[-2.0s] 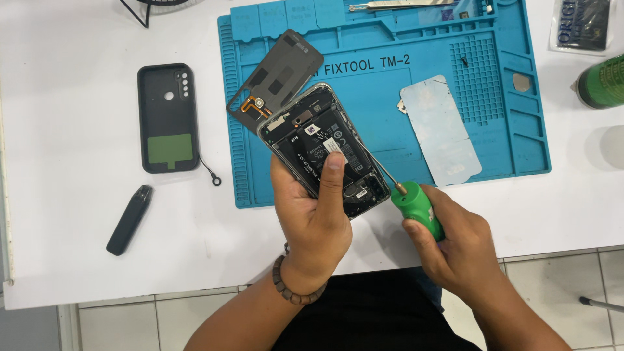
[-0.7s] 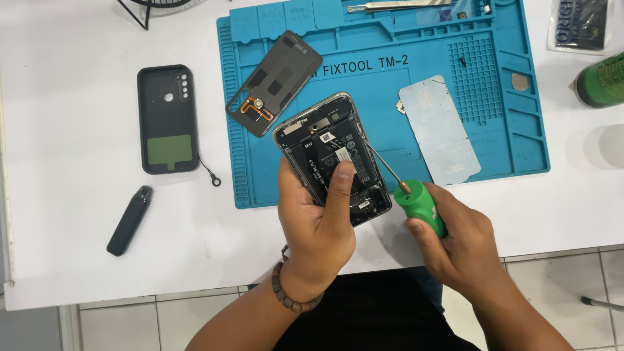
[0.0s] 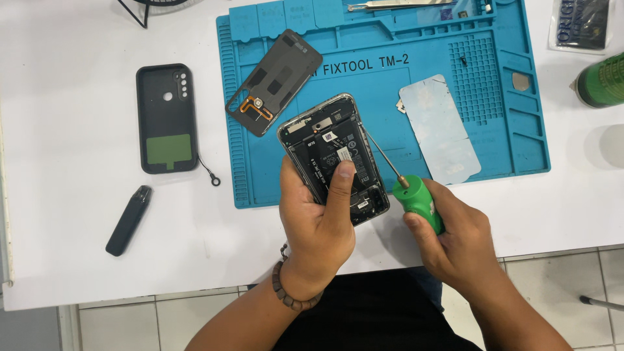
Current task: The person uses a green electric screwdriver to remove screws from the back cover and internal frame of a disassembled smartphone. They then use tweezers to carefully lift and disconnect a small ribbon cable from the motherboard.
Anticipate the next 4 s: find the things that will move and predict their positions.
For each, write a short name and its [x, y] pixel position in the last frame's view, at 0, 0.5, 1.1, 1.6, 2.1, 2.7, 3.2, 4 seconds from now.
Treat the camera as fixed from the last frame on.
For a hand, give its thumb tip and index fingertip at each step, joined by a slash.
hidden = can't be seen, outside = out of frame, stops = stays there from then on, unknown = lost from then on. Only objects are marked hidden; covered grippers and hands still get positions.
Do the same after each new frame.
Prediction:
opened smartphone: [333, 159] [338, 162] [343, 168] [339, 180] [336, 188] [341, 191] [344, 193] [349, 197]
green electric screwdriver: [418, 203] [418, 199] [425, 195] [465, 190] [472, 190] [464, 188] [461, 186] [458, 183]
left hand: [343, 166]/[326, 140] [348, 167]/[331, 141] [354, 171]/[341, 153] [347, 180]/[331, 181] [342, 191]/[322, 193] [348, 197]/[323, 198] [350, 199]/[336, 194] [353, 203]/[339, 198]
right hand: [410, 215]/[410, 184] [411, 209]/[409, 177] [418, 207]/[416, 174] [455, 208]/[466, 168] [463, 207]/[476, 169] [456, 205]/[468, 169] [449, 202]/[463, 168] [447, 200]/[460, 165]

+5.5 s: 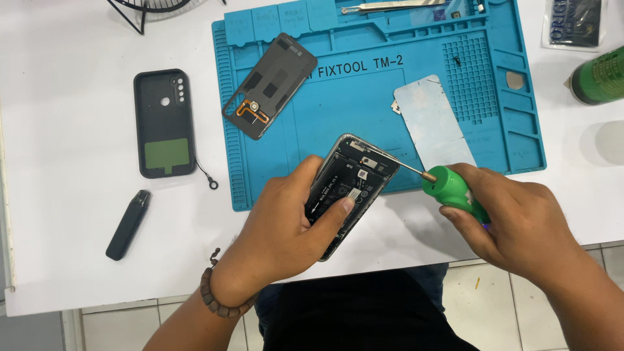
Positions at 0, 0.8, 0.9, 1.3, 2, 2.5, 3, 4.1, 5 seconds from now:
opened smartphone: [344, 196] [342, 195] [341, 196] [343, 196] [332, 190] [335, 196] [337, 203] [358, 142] [276, 126]
green electric screwdriver: [454, 193] [446, 188] [446, 187] [442, 185] [451, 197] [446, 195] [443, 191] [461, 168] [427, 212]
left hand: [350, 202]/[323, 204] [348, 200]/[321, 202] [347, 201]/[321, 203] [348, 200]/[332, 199] [337, 194]/[309, 200] [339, 200]/[313, 203] [343, 208]/[319, 209] [318, 189]/[341, 136] [301, 142]/[251, 110]
right hand: [447, 210]/[454, 173] [439, 202]/[444, 167] [439, 201]/[443, 166] [433, 199]/[441, 165] [443, 213]/[451, 175] [439, 210]/[445, 174] [434, 206]/[442, 171] [424, 171]/[438, 146] [420, 228]/[426, 193]

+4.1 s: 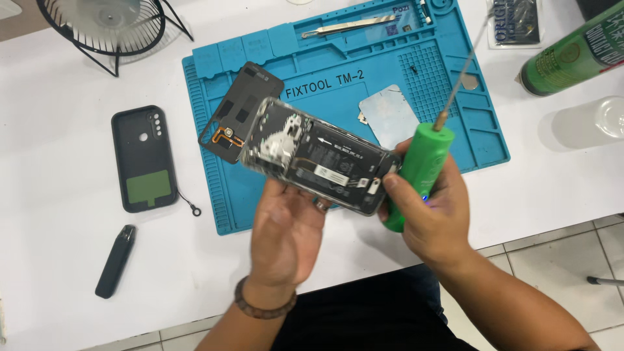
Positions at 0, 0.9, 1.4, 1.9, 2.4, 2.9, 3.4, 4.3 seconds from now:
opened smartphone: [320, 158] [238, 152] [240, 153] [248, 156] [256, 158] [268, 160] [277, 159] [293, 165]
green electric screwdriver: [421, 171] [401, 215] [399, 214] [394, 212] [390, 207] [386, 202] [383, 195] [379, 183]
left hand: [280, 207]/[302, 154] [261, 165]/[215, 140] [263, 166]/[214, 139] [270, 171]/[222, 144] [278, 173]/[233, 148] [289, 173]/[251, 150] [296, 171]/[267, 151] [310, 176]/[286, 155]
right hand: [388, 177]/[398, 152] [396, 231]/[398, 197] [394, 232]/[396, 197] [388, 229]/[391, 193] [383, 223]/[385, 189] [380, 217]/[381, 187] [376, 209]/[373, 180] [371, 196]/[368, 166]

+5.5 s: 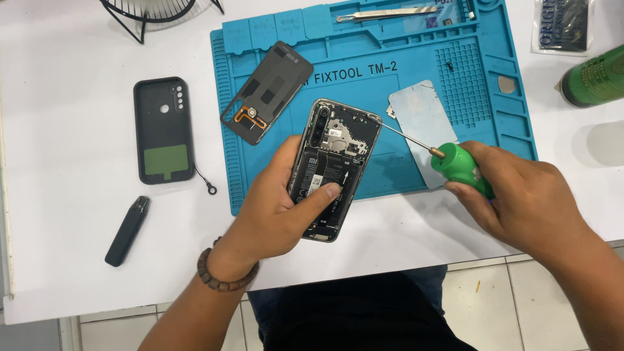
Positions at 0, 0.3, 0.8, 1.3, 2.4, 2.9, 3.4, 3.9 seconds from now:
opened smartphone: [334, 171] [330, 177] [335, 180] [335, 180] [338, 184] [332, 168] [337, 159] [330, 163]
green electric screwdriver: [461, 169] [463, 174] [454, 178] [444, 175] [431, 173] [483, 187] [429, 253] [385, 308]
left hand: [335, 185]/[334, 148] [330, 192]/[333, 158] [338, 193]/[341, 163] [340, 194]/[340, 166] [342, 198]/[345, 167] [340, 176]/[341, 159] [342, 172]/[333, 138] [383, 239]/[380, 261]
right hand: [452, 187]/[467, 148] [455, 192]/[470, 155] [445, 196]/[457, 159] [437, 192]/[450, 155] [423, 190]/[432, 156] [500, 188]/[458, 160] [446, 249]/[409, 223] [393, 323]/[358, 279]

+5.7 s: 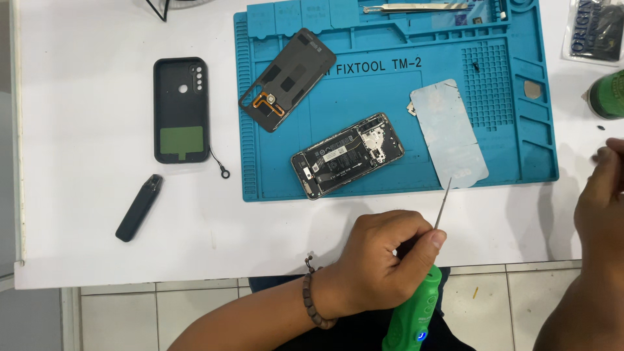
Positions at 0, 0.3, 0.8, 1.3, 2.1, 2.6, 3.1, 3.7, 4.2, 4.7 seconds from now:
opened smartphone: [347, 155] [347, 155] [347, 155] [354, 155] [337, 126] [319, 104] [374, 148] [373, 156] stops
green electric screwdriver: [416, 304] [437, 250] [520, 171] [567, 73] outside outside stops
left hand: [438, 235]/[424, 255] [442, 206]/[435, 216] [346, 188]/[335, 133] [357, 165]/[343, 142] [327, 127]/[325, 117] [325, 124]/[300, 88] [247, 89]/[260, 115] [299, 93]/[297, 53] [299, 121]/[278, 66] [336, 186]/[344, 120]
right hand: [610, 153]/[603, 148] [437, 266]/[414, 232] [510, 187]/[532, 155] [544, 89]/[580, 60] outside [332, 167]/[356, 66] [413, 172]/[389, 113] [392, 185]/[382, 130] outside unknown

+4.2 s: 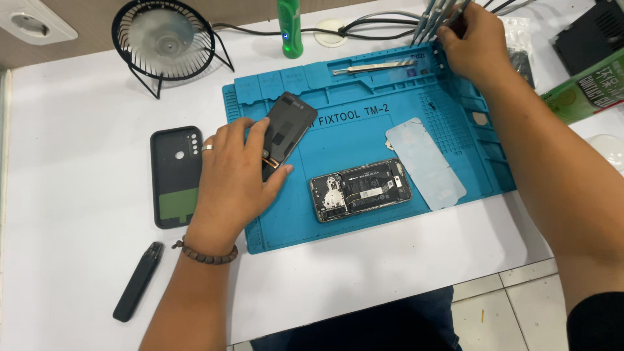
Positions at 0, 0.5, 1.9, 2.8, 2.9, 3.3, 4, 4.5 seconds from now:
slim gray precision screwdriver: [455, 17] hidden [349, 145] [346, 155] [348, 150] [350, 153] hidden hidden
left hand: [291, 167]/[267, 123] [334, 222]/[331, 160] [331, 222]/[315, 178] [330, 223]/[313, 178] [330, 223]/[313, 178] [331, 221]/[315, 178] [334, 220]/[320, 177] [335, 218]/[327, 174]

